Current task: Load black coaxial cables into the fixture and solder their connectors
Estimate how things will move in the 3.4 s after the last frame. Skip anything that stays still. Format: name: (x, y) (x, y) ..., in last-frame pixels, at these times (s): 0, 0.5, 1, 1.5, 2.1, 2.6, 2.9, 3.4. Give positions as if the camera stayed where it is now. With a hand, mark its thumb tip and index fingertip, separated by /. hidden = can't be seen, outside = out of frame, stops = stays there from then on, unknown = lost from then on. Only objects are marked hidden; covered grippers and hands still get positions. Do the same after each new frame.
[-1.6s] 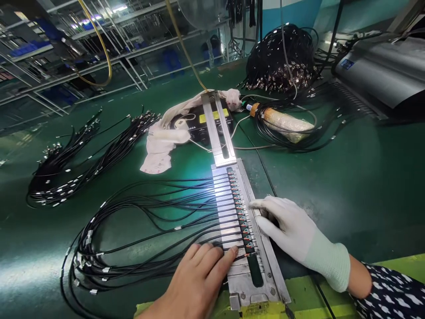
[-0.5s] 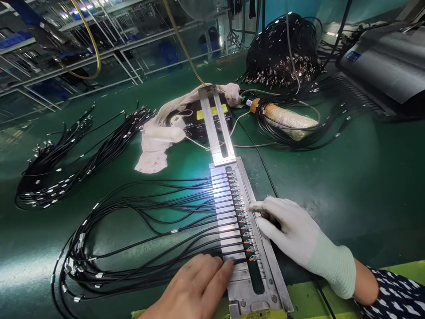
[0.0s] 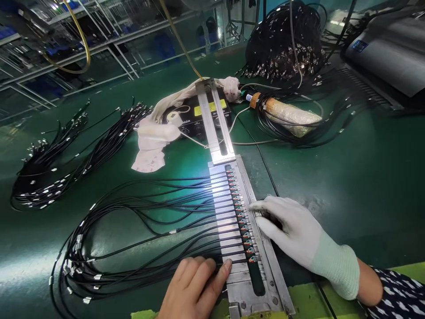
black cable with metal connector: hidden (204, 294) (241, 272) (242, 270) (248, 269) (239, 270) stops
black cable with metal connector: hidden hidden hidden hidden outside outside (244, 316) (247, 287)
left hand: (217, 292)/(230, 263) (186, 310)/(191, 309) (220, 304)/(238, 279) (222, 294)/(238, 274) (227, 289)/(245, 266) outside outside/(238, 301) outside/(244, 283)
right hand: (260, 217)/(251, 212) (265, 231)/(256, 222) (266, 227)/(257, 223) (266, 225)/(257, 221) stops

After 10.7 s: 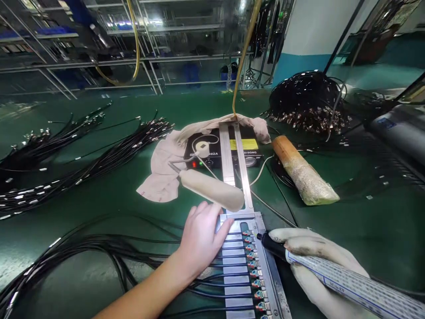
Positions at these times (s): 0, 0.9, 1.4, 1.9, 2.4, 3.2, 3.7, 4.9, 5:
soldering iron: (339, 277) (328, 269) (328, 271) (329, 271) (328, 270) (327, 266) (329, 270) (334, 283) (334, 283)
right hand: (293, 256)/(293, 251) (288, 255)/(286, 249) (289, 255)/(287, 251) (288, 257)/(288, 248) (289, 255)/(287, 247) (288, 251)/(286, 244) (291, 256)/(288, 247) (295, 273)/(292, 256) (296, 273)/(292, 257)

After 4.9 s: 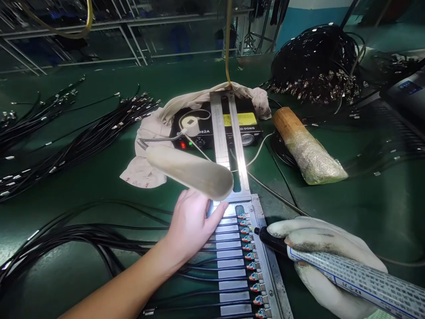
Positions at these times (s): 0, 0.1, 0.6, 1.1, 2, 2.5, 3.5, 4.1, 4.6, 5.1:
soldering iron: (339, 272) (339, 272) (339, 273) (336, 266) (344, 288) (345, 291) (340, 286) (339, 281) (349, 307) (347, 304)
right hand: (293, 258)/(291, 244) (294, 258)/(292, 244) (294, 259)/(291, 244) (292, 250)/(290, 241) (296, 269)/(294, 255) (298, 271)/(297, 257) (301, 264)/(300, 259) (298, 263)/(297, 255) (307, 288)/(305, 279) (304, 283)/(304, 274)

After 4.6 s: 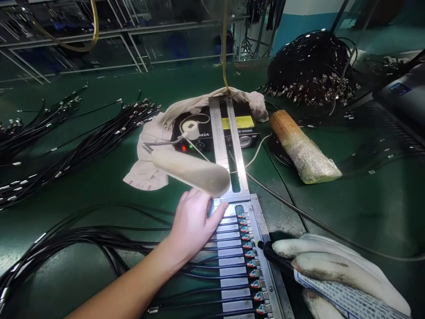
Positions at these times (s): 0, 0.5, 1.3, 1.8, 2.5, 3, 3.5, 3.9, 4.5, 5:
soldering iron: (342, 296) (341, 293) (340, 291) (338, 287) (339, 288) (340, 291) (342, 292) (342, 287) (347, 308) (347, 311)
right hand: (304, 281)/(302, 271) (302, 276)/(301, 267) (304, 274)/(302, 268) (299, 269)/(297, 258) (304, 275)/(302, 264) (305, 275)/(303, 265) (302, 273)/(301, 263) (302, 271)/(302, 260) (310, 289)/(306, 279) (309, 298)/(309, 286)

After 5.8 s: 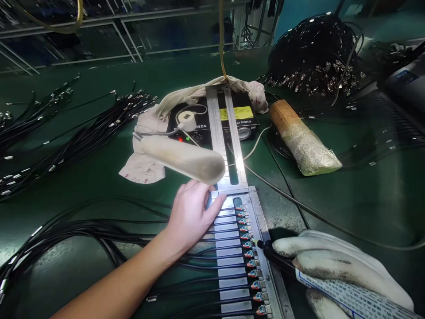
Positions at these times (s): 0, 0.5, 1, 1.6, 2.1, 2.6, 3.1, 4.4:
soldering iron: (343, 295) (343, 293) (351, 317) (351, 317) (351, 316) (349, 311) (354, 313) outside
right hand: (303, 278)/(303, 270) (301, 273)/(302, 264) (307, 292)/(309, 293) (309, 286)/(307, 286) (310, 292)/(309, 287) (309, 284)/(308, 278) (308, 288)/(306, 279) (315, 307)/(313, 301)

